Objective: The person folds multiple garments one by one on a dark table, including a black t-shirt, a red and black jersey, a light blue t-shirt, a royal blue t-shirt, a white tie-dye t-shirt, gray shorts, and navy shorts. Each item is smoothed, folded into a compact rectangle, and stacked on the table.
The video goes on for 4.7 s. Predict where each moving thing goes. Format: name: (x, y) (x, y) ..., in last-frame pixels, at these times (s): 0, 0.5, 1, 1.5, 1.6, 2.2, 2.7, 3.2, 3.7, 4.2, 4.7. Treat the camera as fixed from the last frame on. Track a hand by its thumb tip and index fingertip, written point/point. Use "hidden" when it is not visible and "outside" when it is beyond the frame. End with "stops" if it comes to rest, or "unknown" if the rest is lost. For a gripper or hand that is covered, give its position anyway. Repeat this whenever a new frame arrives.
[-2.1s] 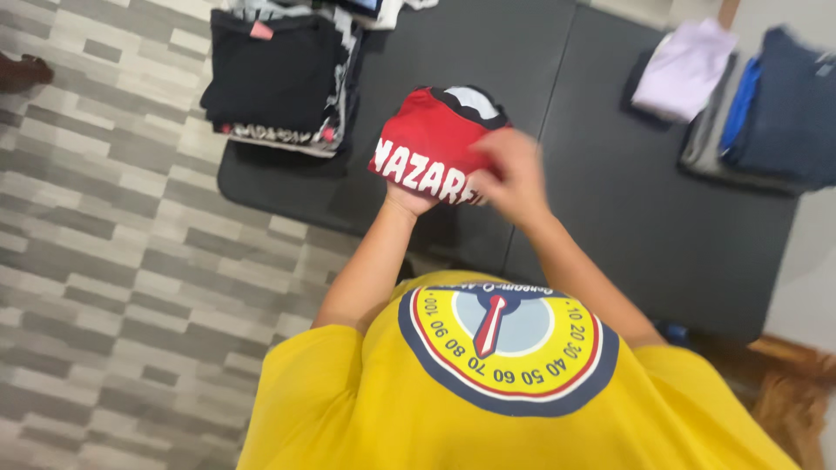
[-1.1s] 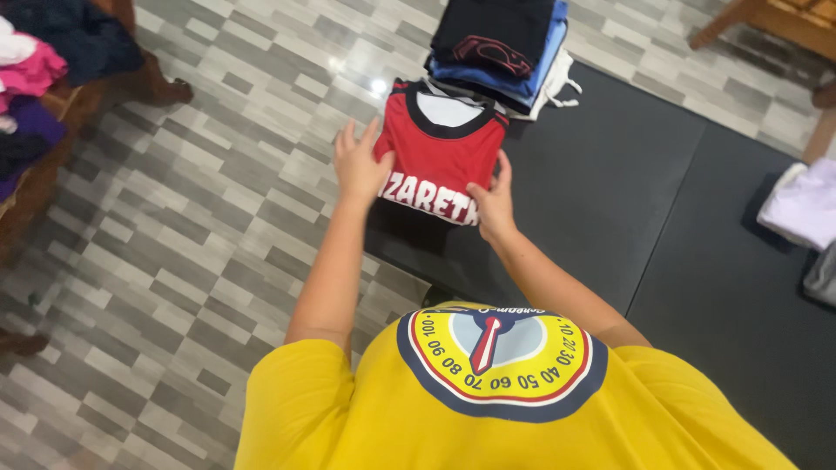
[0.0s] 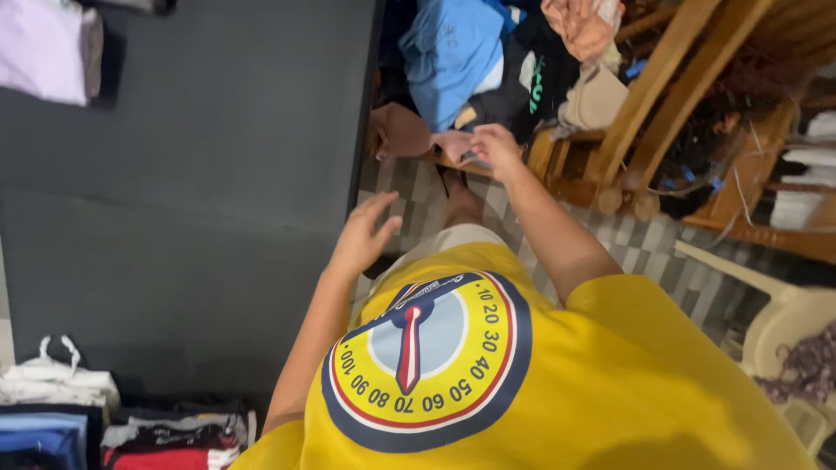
light blue signed jersey: (451, 55) (445, 74) (343, 97) (147, 145) (143, 142) (123, 138) (121, 200) outside (171, 149) (188, 168) (191, 185)
left hand: (398, 222)/(393, 195) (435, 186)/(430, 161) (313, 122)/(334, 107) (244, 226)/(238, 222) (235, 237)/(227, 236) (154, 187)/(128, 182) outside outside (266, 288)/(258, 286) (176, 268)/(142, 282) (157, 293)/(136, 307)
right hand: (478, 133)/(477, 127) (472, 82)/(486, 74) (411, 136)/(422, 82) (260, 74)/(238, 69) (260, 72)/(242, 65) (252, 52)/(243, 44) outside outside (341, 11)/(330, 9) (230, 1)/outside outside

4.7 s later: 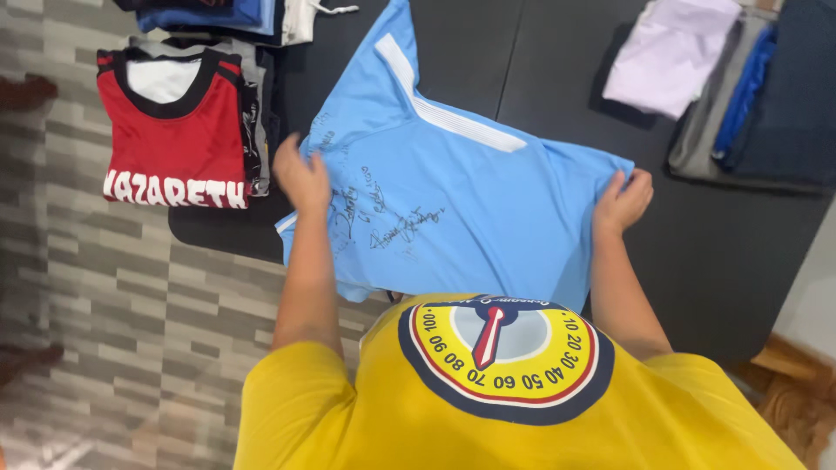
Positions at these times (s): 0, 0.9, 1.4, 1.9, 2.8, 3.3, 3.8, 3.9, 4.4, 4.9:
light blue signed jersey: (457, 202) (490, 216) (531, 270) (532, 168) (540, 195) (542, 191) (523, 194) (518, 195) (523, 170) (527, 166)
left hand: (316, 155)/(295, 138) (357, 200)/(366, 196) (305, 122)/(314, 122) (379, 17)/(383, 22) (394, 165)/(387, 161) (409, 163)/(400, 160) (441, 165)/(444, 126) (404, 130)/(412, 90) (391, 73)/(381, 34) (392, 243)/(337, 242)
right hand: (617, 172)/(628, 174) (665, 255)/(669, 234) outside (786, 92)/(796, 88) (706, 211)/(715, 203) (474, 159)/(472, 136) (616, 176)/(640, 150) (669, 174)/(688, 151) (716, 132)/(732, 128) (662, 264)/(672, 237)

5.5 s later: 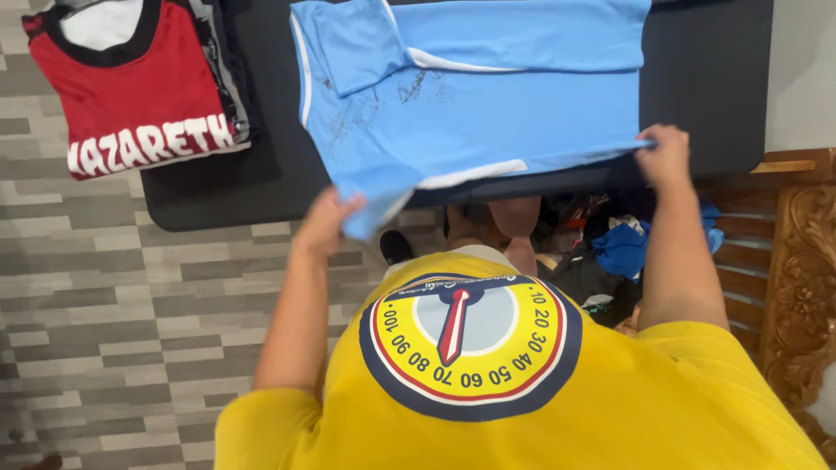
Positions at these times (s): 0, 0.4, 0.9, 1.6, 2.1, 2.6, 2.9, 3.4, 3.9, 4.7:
light blue signed jersey: (470, 94) (442, 72) (451, 93) (473, 95) (447, 98) (409, 117) (297, 148) (250, 142) (243, 191) (41, 251)
left hand: (362, 196)/(366, 187) (320, 58)/(306, 56) (339, 112)/(337, 93) (436, 141)/(438, 108) (459, 80)/(436, 55) (413, 106)/(413, 93) (251, 111)/(266, 111) (244, 123)/(287, 114) (225, 144)/(280, 123) (124, 194)/(38, 171)
right hand: (640, 151)/(640, 140) (616, 58)/(630, 38) (384, 115)/(392, 82) (610, 74)/(650, 57) (501, 102)/(520, 60) (497, 104)/(499, 71) (319, 144)/(320, 98) (295, 156)/(291, 125) (373, 158)/(353, 144) (172, 198)/(172, 155)

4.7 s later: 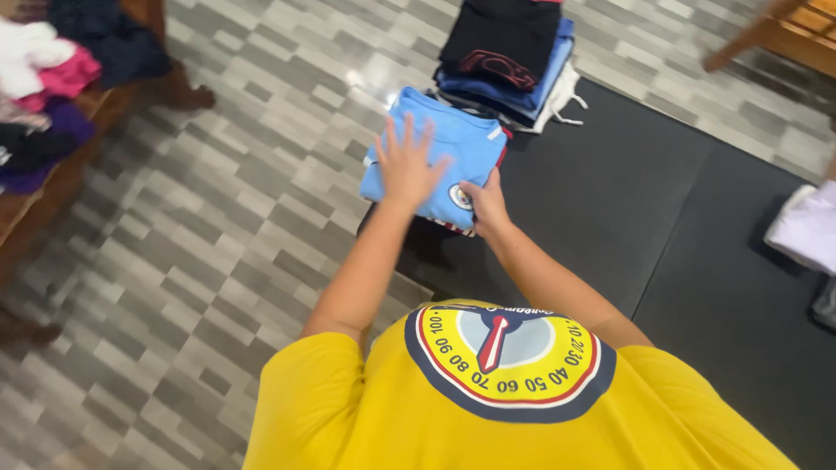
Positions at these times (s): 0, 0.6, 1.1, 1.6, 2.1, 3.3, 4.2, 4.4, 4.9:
light blue signed jersey: (435, 159) (462, 165) stops
royal blue t-shirt: outside outside outside (697, 437) outside outside outside outside outside
white tie-dye t-shirt: hidden hidden (749, 445) (749, 445) (749, 445) hidden outside outside outside
left hand: (448, 161)/(429, 119) (572, 222)/(577, 175) (612, 390)/(618, 375) (605, 420)/(608, 405) (635, 449)/(680, 424) outside outside outside outside
right hand: (460, 182)/(476, 158) (576, 280)/(576, 270) (631, 433)/(635, 433) (652, 418)/(674, 431) outside outside outside outside outside

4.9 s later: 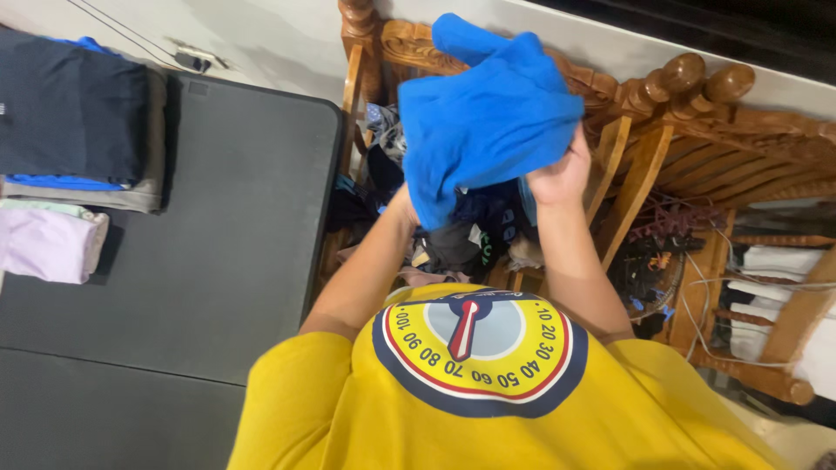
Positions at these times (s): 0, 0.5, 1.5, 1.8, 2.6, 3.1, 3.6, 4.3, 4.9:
royal blue t-shirt: (486, 117) (454, 146) (452, 189) (461, 198) (418, 182) (353, 96) (146, 143) (139, 199) (196, 195)
white tie-dye t-shirt: (412, 142) (405, 139) (389, 138) stops
thin black strap: hidden hidden (456, 170) (557, 124) (560, 201) hidden hidden hidden hidden
left hand: (435, 156)/(455, 159) (391, 154)/(389, 139) (395, 187)/(385, 187) (407, 202)/(398, 201) (391, 178)/(398, 176) (95, 188)/(131, 169) (99, 343)/(92, 343) (192, 273)/(179, 267) (189, 362)/(201, 359)
right hand: (578, 114)/(555, 94) (518, 161)/(534, 140) (500, 167)/(502, 158) (545, 162)/(542, 160) (594, 199)/(590, 197) (454, 145)/(444, 140) (269, 136)/(266, 130) (232, 23)/(233, 16) (356, 76)/(359, 80)

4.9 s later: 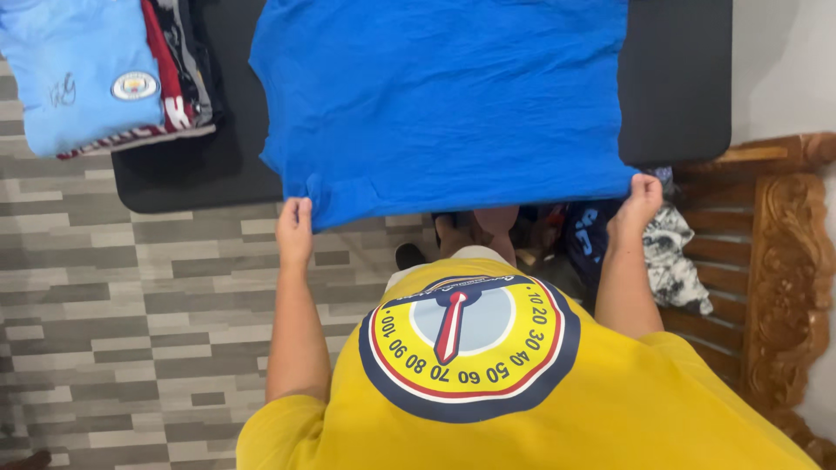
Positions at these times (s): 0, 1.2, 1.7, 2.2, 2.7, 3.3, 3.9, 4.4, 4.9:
royal blue t-shirt: (444, 104) (437, 144) (445, 139) (443, 124) (435, 131) (450, 113) (467, 113) (468, 111) (451, 114)
left hand: (305, 201)/(310, 205) (259, 114)/(242, 111) (411, 174)/(389, 139) (302, 78)/(276, 56) outside (271, 94)/(271, 89) (328, 144)/(316, 135) (333, 95)/(319, 82) (402, 119)/(395, 86)
right hand: (639, 170)/(637, 175) (645, 26)/(644, 30) (465, 183)/(458, 144) (590, 51)/(602, 28) (579, 28)/(583, 22) (634, 72)/(626, 62) (475, 103)/(473, 88) (400, 111)/(391, 90) (562, 80)/(593, 51)

